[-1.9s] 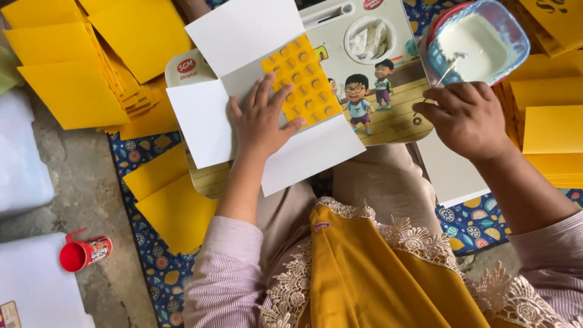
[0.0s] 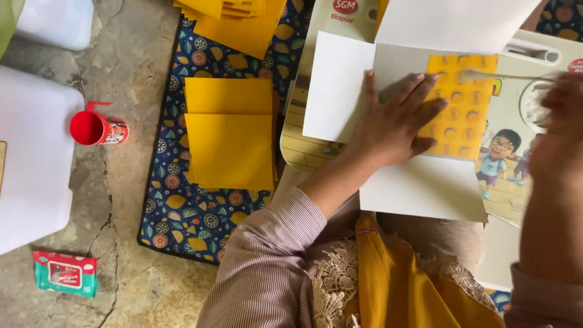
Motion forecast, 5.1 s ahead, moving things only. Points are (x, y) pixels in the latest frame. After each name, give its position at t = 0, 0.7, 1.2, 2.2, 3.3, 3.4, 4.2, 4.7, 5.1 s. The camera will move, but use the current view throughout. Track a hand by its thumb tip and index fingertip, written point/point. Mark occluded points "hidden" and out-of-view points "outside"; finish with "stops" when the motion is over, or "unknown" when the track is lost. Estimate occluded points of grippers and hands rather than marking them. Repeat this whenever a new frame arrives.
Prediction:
yellow patterned wrapper with white flaps and cardboard backing: (426, 102) (424, 103) (431, 104) (422, 106) (430, 106) (432, 105) (440, 93) (433, 95) (440, 93)
thin wooden glue brush: (510, 77) (414, 43) (365, 37) (413, 42) (323, 38) (321, 38) (314, 101) (306, 109) (300, 74)
left hand: (438, 142)/(442, 100) (436, 141)/(440, 99) (434, 144)/(437, 101) (435, 140)/(440, 94) (436, 145)/(440, 97) (436, 144)/(440, 98) (435, 137)/(424, 101) (429, 128)/(416, 81) (437, 136)/(434, 95)
right hand: (579, 87)/(564, 82) (444, 42)/(456, 37) (393, 36)/(402, 28) (445, 39)/(458, 32) (346, 21)/(337, 18) (340, 23)/(334, 18) (326, 94)/(325, 87) (321, 108)/(310, 101) (312, 56)/(311, 53)

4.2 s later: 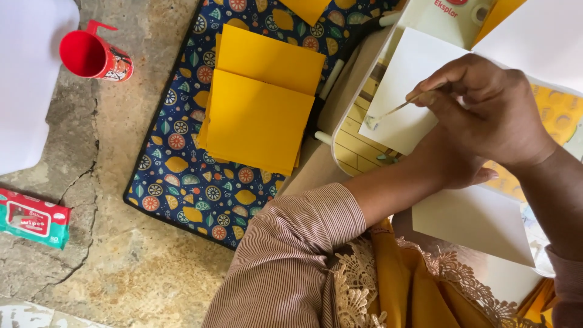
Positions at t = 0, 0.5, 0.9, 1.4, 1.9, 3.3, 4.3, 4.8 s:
yellow patterned wrapper with white flaps and cardboard backing: (515, 129) (516, 131) (514, 129) (513, 130) (507, 124) (504, 110) (512, 119) (508, 110)
thin wooden glue brush: (407, 103) (400, 110) (403, 68) (435, 25) (392, 106) (461, 138) (426, 119) (440, 129)
left hand: (494, 172)/(492, 132) (496, 162)/(503, 110) (491, 171)/(509, 129) (492, 175)/(517, 129) (428, 91)/(436, 82) (485, 160)/(503, 130) (481, 157)/(485, 140) (488, 166)/(493, 145)
right hand: (424, 100)/(429, 92) (415, 113)/(411, 103) (423, 52)/(429, 48) (459, 10)/(457, 12) (414, 113)/(416, 114) (483, 143)/(499, 144) (446, 129)/(462, 126) (461, 133)/(476, 138)

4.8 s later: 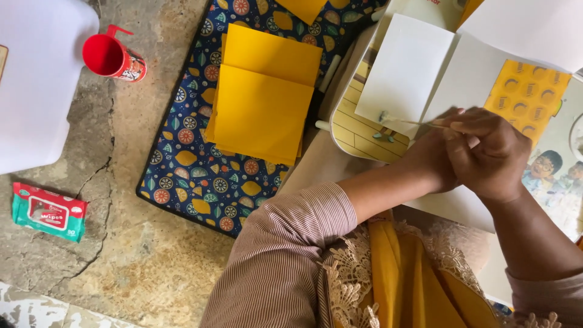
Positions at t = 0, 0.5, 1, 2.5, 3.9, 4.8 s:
thin wooden glue brush: (430, 125) (460, 138) (451, 136) (437, 128) (414, 80) outside
left hand: (479, 160)/(484, 139) (468, 163)/(491, 125) (483, 158)/(497, 130) (476, 157)/(490, 133) (470, 163)/(462, 150) (480, 172)/(492, 134)
right hand: (451, 129)/(464, 132) (484, 142)/(499, 144) (462, 137)/(479, 141) (464, 149)/(481, 151) (428, 90)/(440, 90) outside

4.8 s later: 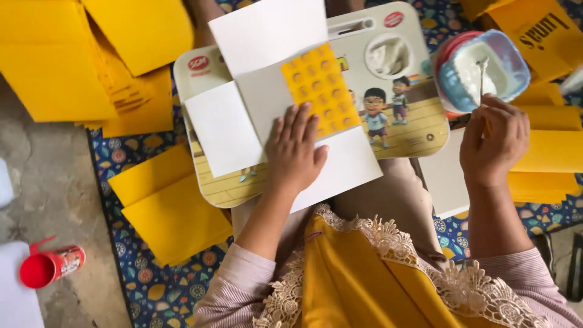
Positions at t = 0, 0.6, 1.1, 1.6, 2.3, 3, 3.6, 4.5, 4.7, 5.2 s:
yellow patterned wrapper with white flaps and cardboard backing: (298, 103) (310, 101) (305, 102) (308, 99) (308, 102) (308, 101) (309, 102) (304, 110) (306, 107) (307, 105)
thin wooden glue brush: (482, 93) (472, 113) (462, 115) (471, 110) (468, 109) (471, 110) (470, 108) hidden hidden hidden
left hand: (326, 143)/(312, 112) (333, 144)/(322, 115) (330, 147)/(318, 115) (332, 146)/(322, 116) (331, 147)/(321, 116) (332, 146)/(322, 115) (332, 146)/(322, 116) (329, 150)/(314, 118) (295, 138)/(297, 119) (219, 149)/(191, 122)
right hand: (480, 109)/(483, 112) (446, 144)/(451, 130) (441, 143)/(439, 132) (444, 131)/(450, 126) (440, 130)/(443, 129) (449, 134)/(443, 132) (452, 132)/(447, 130) (309, 120)/(311, 73) (307, 118)/(309, 76) (307, 119)/(298, 85)

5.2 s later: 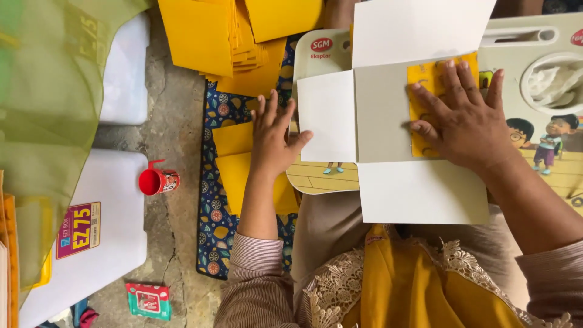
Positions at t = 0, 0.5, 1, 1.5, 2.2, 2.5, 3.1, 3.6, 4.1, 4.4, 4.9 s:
left hand: (312, 132)/(293, 100) (367, 118)/(383, 98) (396, 139)/(400, 92) (403, 140)/(401, 85) (383, 177)/(370, 127) (406, 115)/(407, 74) (421, 119)/(414, 66) (419, 105)/(413, 63) (427, 112)/(415, 67) (430, 120)/(417, 74) (429, 118)/(415, 72)
right hand: (415, 125)/(416, 84) (413, 126)/(418, 85) (433, 137)/(434, 75) (402, 145)/(427, 76) (406, 144)/(427, 76) (405, 148)/(432, 73) (407, 142)/(433, 66) outside/(568, 21) (546, 91)/(530, 54) (536, 203)/(546, 191) outside

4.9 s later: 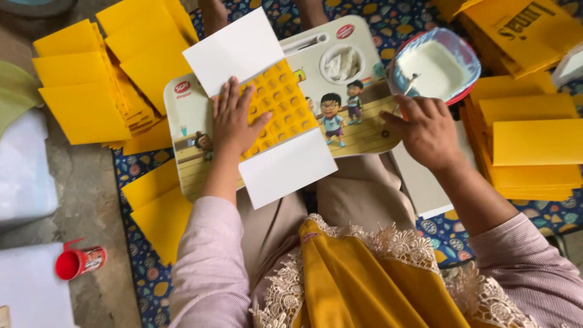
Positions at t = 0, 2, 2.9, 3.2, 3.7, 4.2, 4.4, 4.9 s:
thin wooden glue brush: (403, 97) (405, 40) (288, 30) (271, 10) outside (355, 89) (349, 99) (348, 104)
left hand: (271, 111)/(252, 84) (277, 110)/(258, 83) (275, 110)/(252, 84) (270, 109)/(249, 83) (268, 110)/(251, 84) (245, 107)/(222, 102) (243, 109)/(219, 105) (231, 116)/(210, 102)
right hand: (393, 113)/(387, 115) (407, 35)/(399, 41) (282, 22)/(281, 25) (264, 1)/(262, 2) outside (356, 84)/(359, 76) (356, 91)/(351, 85) (363, 96)/(356, 90)

